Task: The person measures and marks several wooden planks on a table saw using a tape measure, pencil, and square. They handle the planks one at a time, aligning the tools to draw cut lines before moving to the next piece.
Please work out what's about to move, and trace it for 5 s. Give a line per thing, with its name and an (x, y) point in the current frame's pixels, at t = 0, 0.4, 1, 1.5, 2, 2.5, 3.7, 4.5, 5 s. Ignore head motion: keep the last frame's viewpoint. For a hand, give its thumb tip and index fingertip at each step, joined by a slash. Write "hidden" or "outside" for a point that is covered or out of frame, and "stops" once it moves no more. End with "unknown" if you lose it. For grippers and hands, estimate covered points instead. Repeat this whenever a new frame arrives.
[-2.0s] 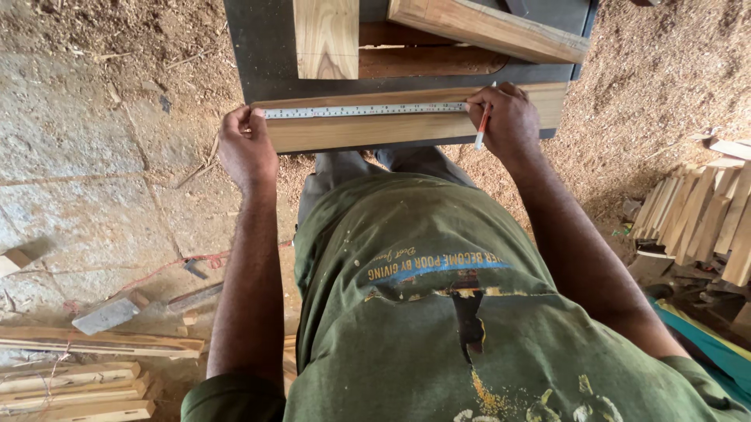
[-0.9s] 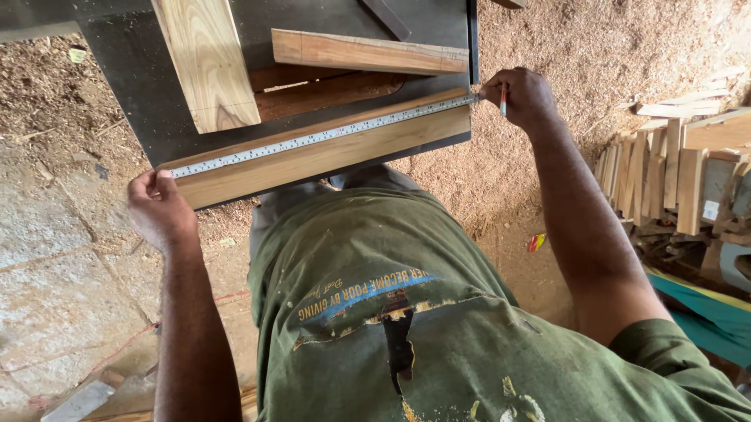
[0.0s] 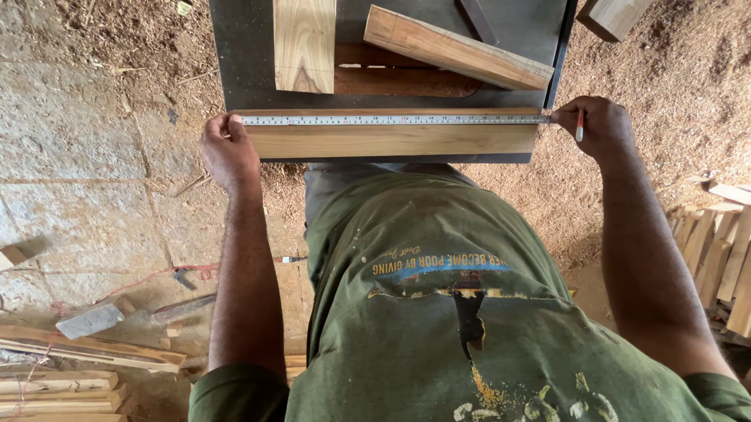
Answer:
tape measure: (397, 120) (391, 119) (390, 117) (387, 148) (390, 196) (449, 235) (515, 239) (580, 155) (380, 104)
orange and white pencil: (580, 124) (575, 124) (565, 126) (530, 186) (466, 254) (475, 287) hidden (573, 260) (508, 150)
long wooden plank: (387, 136) (387, 136) (387, 136) (387, 136) (387, 136) (387, 136) (387, 136) (375, 109) (364, 105)
left hand: (233, 115)/(231, 116) (227, 115)/(225, 116) (229, 109)/(226, 110) (251, 115)/(247, 117) (281, 179)/(275, 179) (299, 205)/(288, 196) (376, 205)/(370, 196) (331, 138)/(336, 85) (197, 85)/(193, 74)
right hand: (547, 115)/(559, 115) (543, 116)/(554, 115) (533, 116)/(543, 112) (511, 167)/(512, 168) (454, 240)/(458, 241) (463, 276)/(470, 278) (523, 276)/(528, 285) (560, 222)/(559, 224) (484, 129)/(492, 126)

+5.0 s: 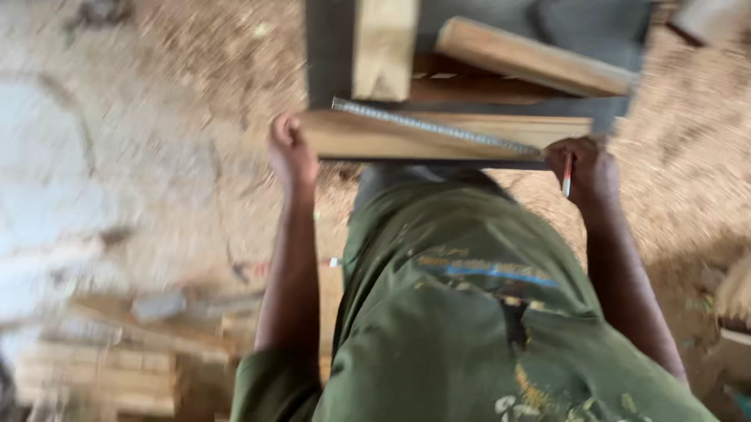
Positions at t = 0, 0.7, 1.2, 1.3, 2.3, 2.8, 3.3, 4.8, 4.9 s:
tape measure: (444, 130) (403, 128) (411, 133) (417, 134) (425, 141) (429, 145) (432, 146) (436, 140) (427, 139)
orange and white pencil: (567, 175) (506, 148) (542, 157) (558, 160) (590, 159) (591, 161) (598, 162) (605, 157) (605, 157)
long wooden plank: (437, 136) (432, 139) (420, 151) stops
left hand: (294, 116)/(289, 107) (293, 113)/(290, 115) (281, 117)/(279, 112) (282, 119)/(277, 112) (286, 127)/(280, 122) (286, 128)/(280, 122) (285, 126)/(278, 122) (399, 138)/(395, 122) (468, 162)/(473, 141)
right hand: (543, 155)/(551, 152) (490, 133)/(501, 134) (523, 136)/(534, 139) (536, 138)/(548, 140) (564, 150)/(577, 151) (563, 155)/(577, 157) (566, 156)/(578, 155) (576, 147)/(586, 146) (577, 146)/(586, 144)

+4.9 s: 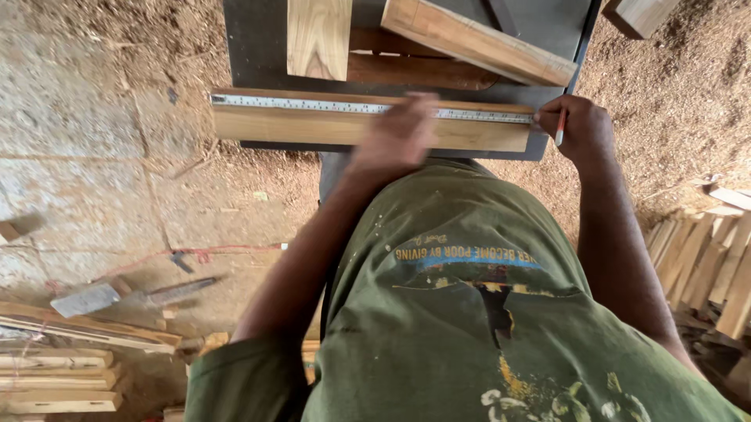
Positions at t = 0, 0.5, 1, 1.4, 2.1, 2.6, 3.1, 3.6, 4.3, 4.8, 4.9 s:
tape measure: (378, 109) (377, 110) (376, 110) (374, 111) (375, 111) (379, 110) (387, 111) (386, 110) (376, 109) (475, 137) (487, 126)
orange and white pencil: (561, 127) (547, 140) (433, 108) (430, 111) (430, 110) (432, 107) (550, 156) (566, 137) (571, 132) (506, 148) (497, 132)
left hand: (422, 134)/(426, 111) (458, 149)/(473, 116) (454, 158)/(461, 136) (455, 161)/(463, 140) (455, 156)/(467, 134) (457, 162)/(468, 138) (457, 148)/(474, 116) (438, 141)/(461, 110) (407, 149)/(417, 113) (408, 150)/(403, 138) (418, 132)/(414, 118)
right hand: (534, 115)/(542, 113) (528, 106)/(528, 101) (387, 105)/(393, 104) (384, 109)/(391, 105) (383, 105)/(391, 104) (388, 103)/(396, 103) (533, 134)/(548, 113) (547, 121)/(550, 113) (546, 126)/(545, 110) (482, 149)/(496, 126) (476, 138)/(491, 113)

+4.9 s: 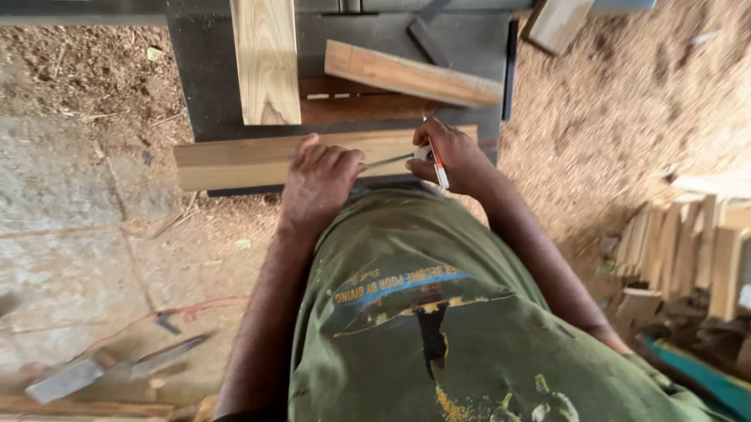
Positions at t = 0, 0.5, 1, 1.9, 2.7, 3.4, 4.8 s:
tape measure: (420, 155) (483, 44) stops
orange and white pencil: (437, 158) (486, 47) (441, 55) (461, 226) (359, 260) (375, 225) (371, 208)
short pale notched plank: (266, 56) (266, 56) (266, 56) (258, 52) outside stops
black try square: (422, 28) (422, 28) outside (446, 154) (331, 206) (329, 171) (338, 177)
left hand: (361, 168)/(354, 156) (302, 184)/(304, 174) (316, 163)/(315, 152) (314, 106)/(245, 37) (337, 193)/(339, 193) (322, 146)/(313, 127) (339, 156)/(325, 137)
right hand: (418, 165)/(429, 142) (464, 51)/(478, 24) (419, 31)/(429, 32) (426, 196)/(455, 192) (326, 239)/(343, 228) (360, 204)/(354, 197) (356, 190)/(361, 187)

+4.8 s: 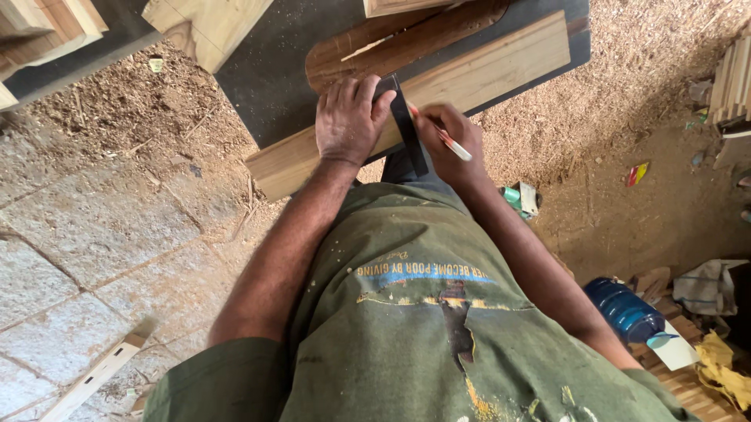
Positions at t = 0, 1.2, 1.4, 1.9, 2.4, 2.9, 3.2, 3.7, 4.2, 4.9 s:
orange and white pencil: (441, 134) (467, 161) (470, 157) (477, 148) (485, 126) (533, 68) (567, 49) (520, 57) (507, 58) (541, 26)
long wooden plank: (415, 102) (415, 102) (415, 102) (415, 102) (393, 114) (395, 108) (401, 120) (397, 109) (394, 105) (392, 98)
black try square: (401, 115) (402, 114) (394, 116) (292, 42) (298, 41) stops
left hand: (392, 94)/(373, 80) (397, 93)/(377, 78) (393, 92)/(375, 81) (275, 44)/(246, 23) (372, 155)/(339, 93) (368, 144)/(339, 94) (367, 144)/(350, 106) (370, 147)/(350, 89) (366, 140)/(348, 84) (373, 129)/(345, 82)
right hand: (422, 121)/(425, 117) (441, 151)/(444, 153) (443, 145)/(441, 142) (455, 135)/(457, 132) (458, 112)/(461, 108) (507, 52)/(506, 51) (553, 29)/(541, 29) (496, 62)/(505, 38) (485, 76)/(491, 37) (515, 34)/(526, 13)

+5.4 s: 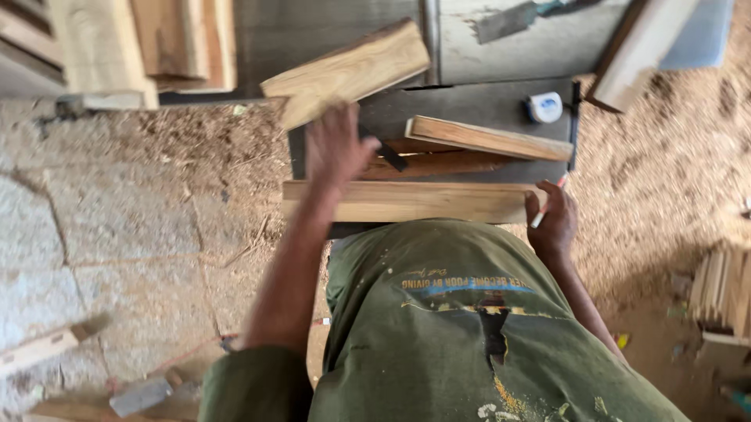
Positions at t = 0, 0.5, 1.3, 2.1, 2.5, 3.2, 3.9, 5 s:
orange and white pencil: (548, 203) (541, 243) (515, 219) (532, 167) (493, 192) (496, 142) (453, 175) (478, 199)
long wooden plank: (417, 202) (415, 203) (441, 203) (414, 166) (344, 38) (372, 26) stops
short pale notched plank: (349, 74) (339, 90) (367, 207) (346, 212) (303, 113) (302, 80) stops
reddish-brown wooden block: (489, 140) (489, 140) (489, 140) (489, 140) (489, 140) (447, 118) outside outside
left hand: (374, 147)/(350, 109) (341, 142)/(303, 76) (369, 243)/(364, 181) (354, 233)/(319, 180) (322, 117)/(286, 87) (367, 107)/(308, 66) outside (241, 48)/outside
right hand: (528, 197)/(540, 186) (525, 230)/(538, 224) (488, 231)/(517, 198) (491, 177)/(531, 144) (457, 190)/(503, 158) (470, 147)/(488, 125) (434, 170)/(445, 160) (460, 189)/(476, 187)

